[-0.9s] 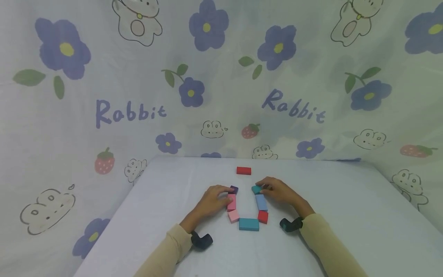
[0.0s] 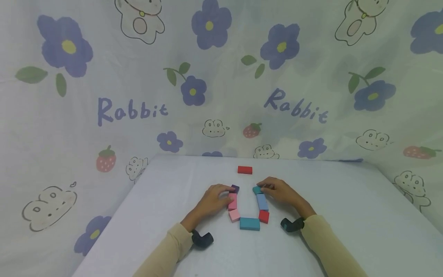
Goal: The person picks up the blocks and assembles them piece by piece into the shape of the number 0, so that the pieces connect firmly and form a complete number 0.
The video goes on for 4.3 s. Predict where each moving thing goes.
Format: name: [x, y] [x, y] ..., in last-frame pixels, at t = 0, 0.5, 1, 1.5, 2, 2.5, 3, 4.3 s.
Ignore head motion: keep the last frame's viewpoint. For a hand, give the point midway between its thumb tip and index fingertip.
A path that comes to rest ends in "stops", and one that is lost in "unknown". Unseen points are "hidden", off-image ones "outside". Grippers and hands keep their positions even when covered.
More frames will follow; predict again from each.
long red rectangular block: [245, 170] [245, 170] [245, 170] [245, 170] [245, 170] [244, 170] [243, 171] [245, 184]
right hand: [252, 190] [253, 190] [253, 187] [249, 175] [240, 170] [237, 170] [236, 172] [237, 187]

